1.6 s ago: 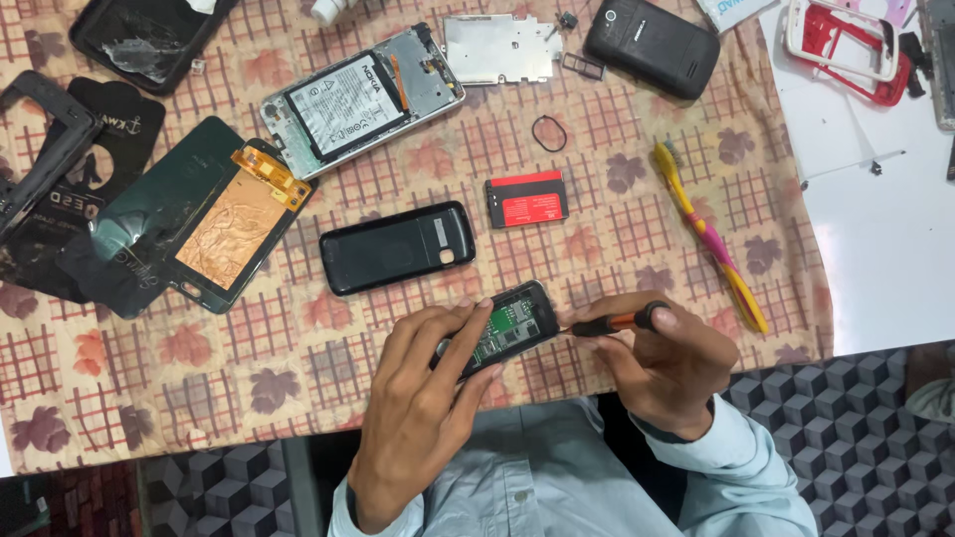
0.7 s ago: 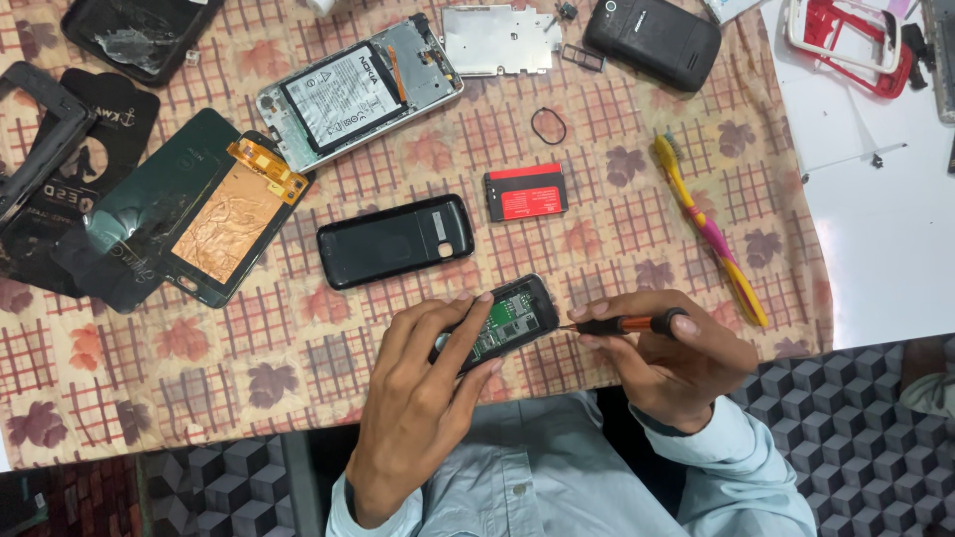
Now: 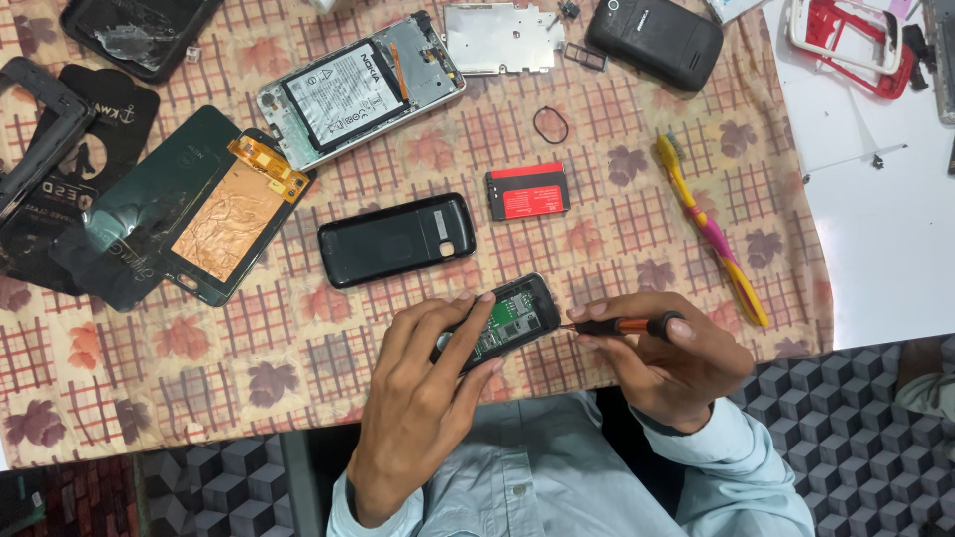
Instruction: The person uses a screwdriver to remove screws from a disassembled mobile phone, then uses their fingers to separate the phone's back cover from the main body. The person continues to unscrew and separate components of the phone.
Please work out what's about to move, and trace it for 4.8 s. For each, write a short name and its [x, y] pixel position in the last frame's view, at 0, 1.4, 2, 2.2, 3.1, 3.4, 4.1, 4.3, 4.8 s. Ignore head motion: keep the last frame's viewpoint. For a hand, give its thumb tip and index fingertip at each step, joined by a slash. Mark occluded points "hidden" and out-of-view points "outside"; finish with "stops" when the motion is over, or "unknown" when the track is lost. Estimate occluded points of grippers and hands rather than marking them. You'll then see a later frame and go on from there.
black keypad phone with exposed circuit board: [497, 324] [496, 324] [497, 325] [497, 324] [494, 325] [470, 313] [376, 256] [377, 261] [384, 259]
orange and black screwdriver: [624, 325] [617, 333] [680, 328] [655, 322] [628, 361] [668, 353] [698, 356] stops
left hand: [491, 369]/[484, 296] [488, 370]/[487, 297] [486, 370]/[487, 298] [487, 369]/[488, 299] [490, 372]/[483, 298] [465, 352]/[455, 293] [325, 232]/[339, 221] [332, 236]/[342, 228] [364, 260]/[360, 236]
right hand: [604, 337]/[674, 316] [594, 339]/[669, 322] [653, 324]/[742, 307] [633, 334]/[683, 293] [581, 341]/[601, 330] [641, 345]/[629, 328] [687, 372]/[657, 338] [688, 373]/[656, 337] [686, 382]/[658, 345]

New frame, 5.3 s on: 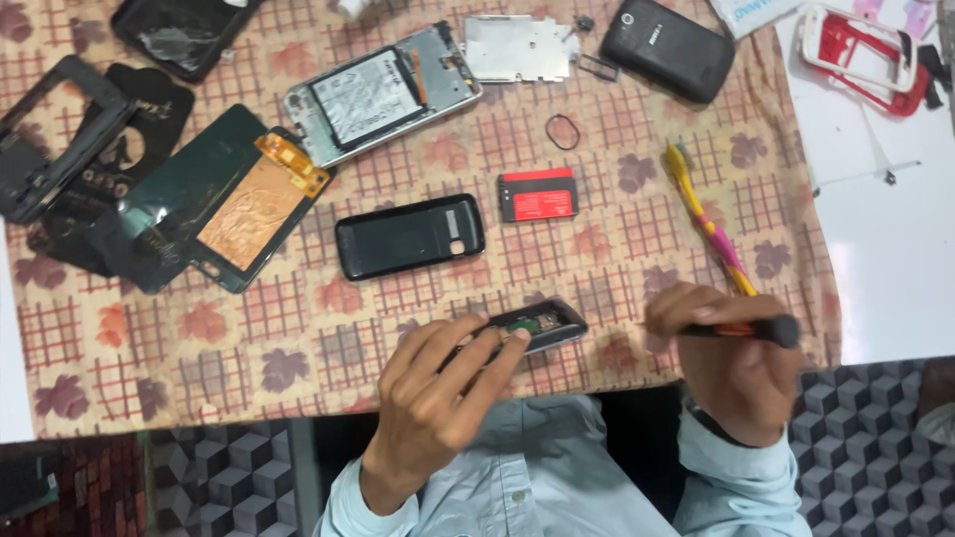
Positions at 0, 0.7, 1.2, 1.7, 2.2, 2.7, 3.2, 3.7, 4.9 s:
black keypad phone with exposed circuit board: [515, 334] [506, 342] [502, 340] [506, 343] [506, 344] [508, 343] [505, 342] [497, 352] [497, 352]
orange and black screwdriver: [724, 330] [671, 343] [665, 348] [674, 342] [690, 336] [697, 341] [697, 338] [711, 347] [711, 350]
black phone back cover with camera cutout: [409, 236] [409, 236] [409, 236] [409, 236] [409, 236] [409, 236] [409, 236] [414, 245] [383, 280]
left hand: [516, 367]/[518, 332] [512, 391]/[511, 363] [511, 390]/[509, 360] [500, 387]/[500, 365] [505, 393]/[491, 335] [505, 373]/[513, 312] [496, 374]/[512, 311] [372, 305]/[381, 256] [330, 339]/[334, 298]
right hand: [754, 355]/[707, 325] [670, 344]/[707, 300] [669, 350]/[723, 325] [689, 333]/[753, 324] [703, 338]/[767, 329] [718, 346]/[781, 337] [719, 342]/[781, 333] [726, 339]/[793, 328] [724, 342]/[727, 342]

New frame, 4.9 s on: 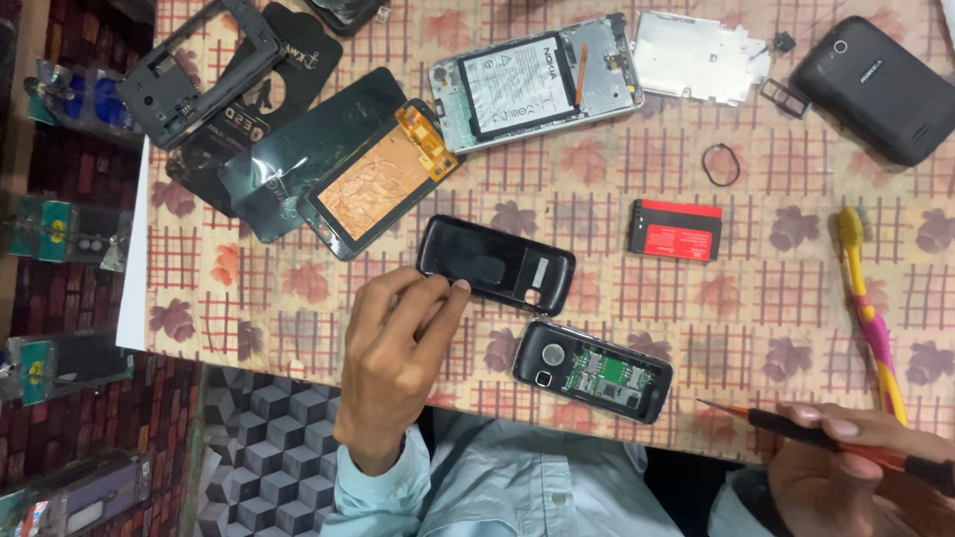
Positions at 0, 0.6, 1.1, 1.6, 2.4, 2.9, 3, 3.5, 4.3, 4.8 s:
black keypad phone with exposed circuit board: [592, 371] [592, 371] [592, 371] [592, 371] [608, 364] [608, 363] [608, 362] [607, 341] [601, 347] [610, 351]
orange and black screwdriver: [828, 440] [823, 448] [821, 446] [831, 447] [773, 458] [799, 463] [803, 461] [815, 480] [815, 433] [826, 400]
black phone back cover with camera cutout: [497, 265] [496, 254] [508, 230] stops
left hand: [440, 318]/[457, 281] [451, 306]/[459, 273] [501, 346]/[492, 313] [525, 363]/[510, 295] [597, 403]/[605, 328] [599, 402]/[602, 328] [601, 400]/[600, 327] [560, 382]/[535, 306] [603, 404]/[601, 317] [574, 383]/[640, 331]
right hand: [852, 439]/[851, 437] [874, 457]/[831, 456] [816, 408]/[813, 427] [853, 441]/[942, 455] [775, 478]/[866, 480] [785, 475]/[894, 485] [818, 470]/[935, 494] [908, 490]/[805, 464] [847, 447]/[935, 419] [820, 427]/[905, 399]

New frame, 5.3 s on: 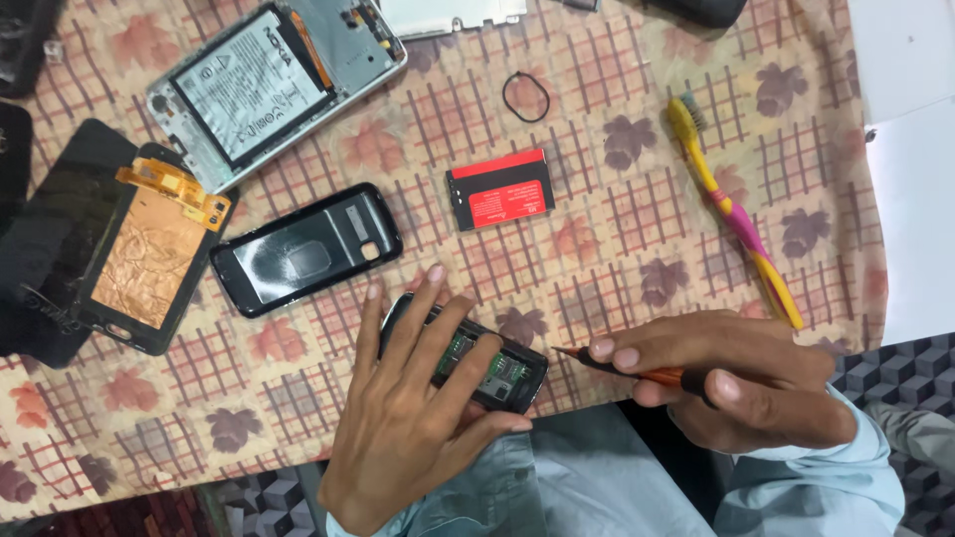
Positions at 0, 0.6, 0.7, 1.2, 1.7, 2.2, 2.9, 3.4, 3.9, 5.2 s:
black keypad phone with exposed circuit board: [466, 355] [472, 342] [472, 343] [472, 343] [471, 349] [472, 347] [478, 347] [475, 344] [473, 344] [481, 342]
orange and black screwdriver: [646, 371] [641, 383] [635, 384] [654, 408] [659, 427] [658, 413] [673, 425] [675, 425] [638, 420] [589, 439]
left hand: [528, 430]/[490, 341] [523, 430]/[512, 342] [523, 430]/[511, 341] [520, 432]/[510, 335] [517, 434]/[506, 343] [522, 434]/[505, 338] [545, 411]/[445, 298] [536, 408]/[461, 311] [534, 412]/[458, 307] [532, 424]/[448, 303]
right hand: [634, 373]/[728, 360] [633, 394]/[687, 359] [634, 399]/[692, 379] [688, 421]/[631, 382] [693, 451]/[665, 420] [648, 436]/[720, 419] [744, 432]/[671, 418] [747, 449]/[695, 413] [638, 445]/[673, 418] [593, 476]/[564, 402]

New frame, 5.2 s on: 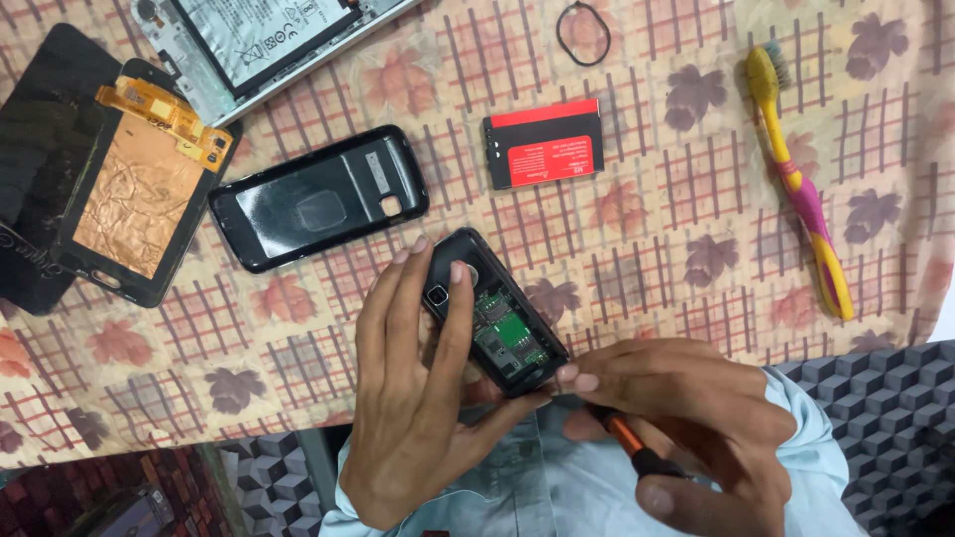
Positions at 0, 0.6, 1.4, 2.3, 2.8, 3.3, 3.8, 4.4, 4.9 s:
orange and black screwdriver: [615, 424] [627, 418] [619, 419] [617, 418] [625, 417] [620, 430] [632, 411] [651, 416] [673, 415]
left hand: [545, 400]/[459, 267] [544, 405]/[449, 265] [537, 413]/[435, 268] [540, 399]/[436, 262] [543, 399]/[442, 260] stops
right hand: [620, 467]/[585, 382] [620, 470]/[632, 459] [622, 459]/[632, 412] [634, 446]/[600, 396] [641, 470]/[652, 460] [663, 506]/[580, 412] [688, 460]/[615, 394] [713, 473]/[633, 413] [774, 460]/[658, 416]

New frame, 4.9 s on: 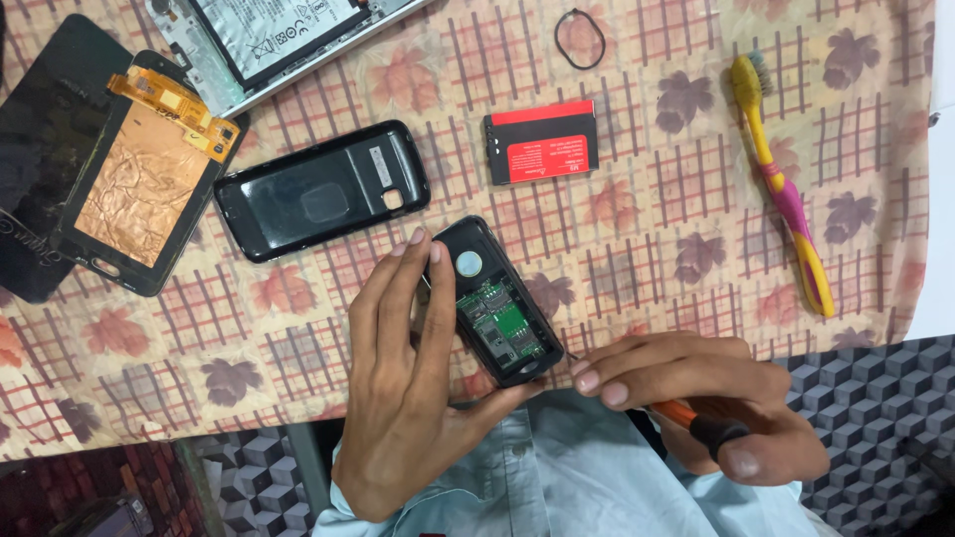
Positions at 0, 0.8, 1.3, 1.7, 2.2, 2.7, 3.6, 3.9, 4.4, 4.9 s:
black keypad phone with exposed circuit board: [491, 301] [484, 301] [485, 297] [486, 288] [494, 310] [500, 324] [484, 390] [486, 386] [499, 373] [448, 352]
orange and black screwdriver: [661, 404] [624, 271] [594, 268] [596, 268] [632, 279] [697, 282] [686, 306] [687, 309] [682, 303] [694, 330]
left hand: [529, 395]/[442, 254] [515, 401]/[507, 351] [487, 400]/[496, 363] [471, 397]/[486, 357] [571, 346]/[457, 236] [506, 344]/[476, 280] [510, 413]/[485, 347] [511, 403]/[487, 342] [512, 395]/[485, 330] [507, 350]/[346, 248]
right hand: [756, 444]/[646, 406] [617, 298]/[647, 269] [588, 291]/[607, 263] [594, 284]/[603, 246] [635, 285]/[648, 247] [691, 290]/[725, 238] [679, 314]/[706, 276] [683, 315]/[707, 283] [678, 316]/[704, 279] [683, 329]/[803, 301]

